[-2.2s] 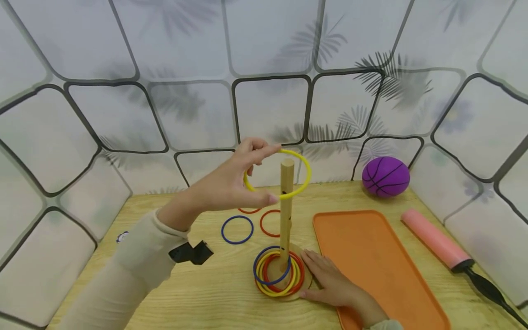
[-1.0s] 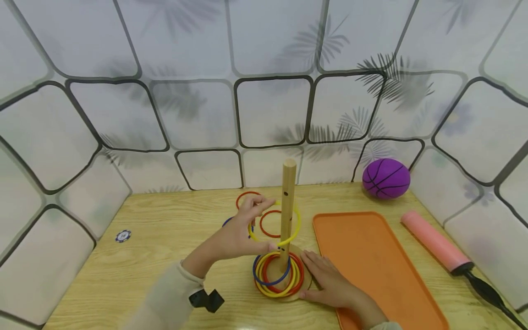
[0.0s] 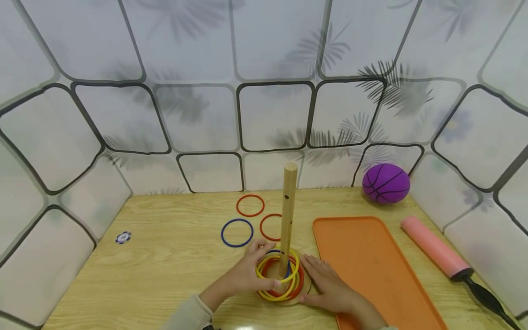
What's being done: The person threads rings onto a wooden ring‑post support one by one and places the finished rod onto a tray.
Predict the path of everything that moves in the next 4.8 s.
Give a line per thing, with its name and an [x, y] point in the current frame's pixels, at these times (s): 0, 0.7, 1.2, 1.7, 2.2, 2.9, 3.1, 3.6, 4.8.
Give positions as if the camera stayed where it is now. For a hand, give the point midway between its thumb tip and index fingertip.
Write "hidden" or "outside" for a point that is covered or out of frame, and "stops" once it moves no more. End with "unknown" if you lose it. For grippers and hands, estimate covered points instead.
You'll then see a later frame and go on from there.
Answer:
blue plastic ring: [238, 233] [238, 233] [238, 233] [238, 233] [238, 233] [238, 232] [238, 232] [238, 233] [223, 233]
left hand: [278, 260] [274, 264] [268, 263] [247, 244] [237, 229] [237, 228] [236, 229] [237, 230] [223, 230]

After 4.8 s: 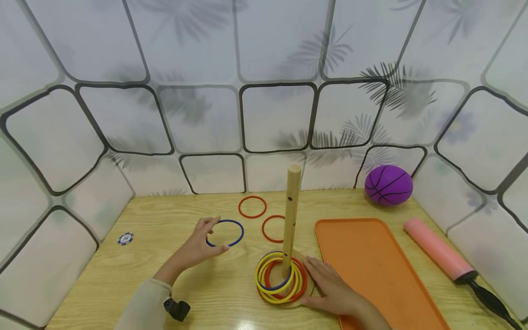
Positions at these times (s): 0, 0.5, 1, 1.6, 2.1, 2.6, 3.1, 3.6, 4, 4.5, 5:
blue plastic ring: [225, 234] [233, 231] [239, 224] [233, 200] [242, 181] [271, 173] [281, 192] [285, 216] [282, 234] [280, 255] [276, 265]
left hand: [225, 230] [234, 228] [239, 219] [233, 195] [241, 177] [270, 169] [281, 187] [284, 211] [282, 228] [279, 251] [275, 265]

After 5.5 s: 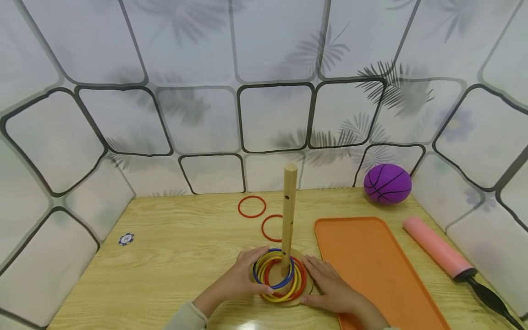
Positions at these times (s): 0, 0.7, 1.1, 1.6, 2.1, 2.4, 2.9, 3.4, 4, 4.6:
red plastic ring: [252, 206] [252, 206] [252, 206] [254, 206] [253, 209] [252, 212] [244, 212] [236, 215] [239, 232] [234, 225]
left hand: [270, 268] [248, 230] [248, 216] [250, 214] [250, 220] [249, 223] [245, 221] [237, 216] [226, 220] [218, 211]

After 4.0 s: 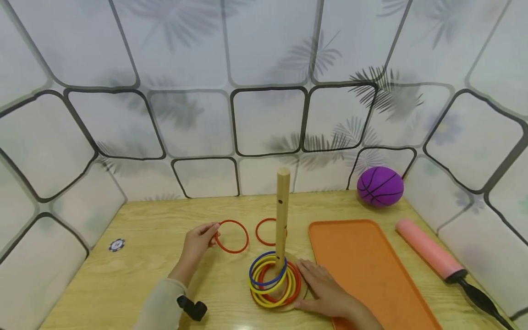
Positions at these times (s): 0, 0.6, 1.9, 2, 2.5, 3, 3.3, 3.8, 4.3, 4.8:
red plastic ring: [232, 237] [226, 229] [236, 186] [243, 183] [278, 184] [286, 204] [286, 225] [281, 250] [274, 266] [269, 274]
left hand: [220, 224] [211, 215] [213, 166] [221, 162] [254, 164] [264, 183] [267, 203] [265, 230] [260, 251] [255, 262]

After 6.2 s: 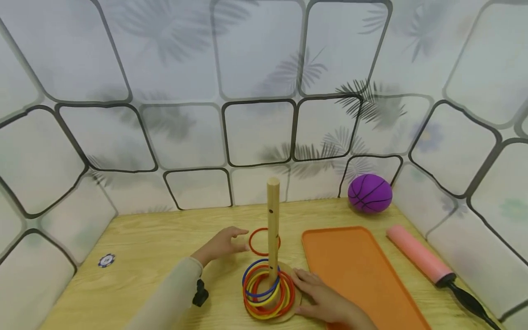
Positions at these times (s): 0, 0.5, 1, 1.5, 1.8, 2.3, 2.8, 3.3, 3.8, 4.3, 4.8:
red plastic ring: [265, 242] [265, 242] [266, 242] [257, 242] [247, 242] [238, 248] [230, 259] [227, 263] [222, 254] [224, 218] [253, 192]
left hand: [249, 240] [259, 240] [264, 240] [255, 242] [245, 241] [237, 246] [230, 255] [226, 260] [219, 253] [224, 215] [249, 194]

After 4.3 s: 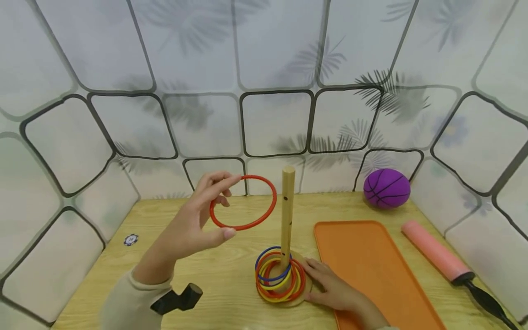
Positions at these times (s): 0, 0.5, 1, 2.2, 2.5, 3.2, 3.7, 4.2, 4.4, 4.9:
red plastic ring: [243, 203] [270, 180] [281, 187] [278, 242] [280, 254] [277, 264] stops
left hand: [242, 202] [265, 183] [278, 188] [276, 242] [277, 254] [275, 265] [279, 242] [291, 235] stops
right hand: [303, 277] [303, 278] [303, 278] [302, 277] [302, 278] [301, 276] [300, 275] [303, 276] [324, 272] [388, 282]

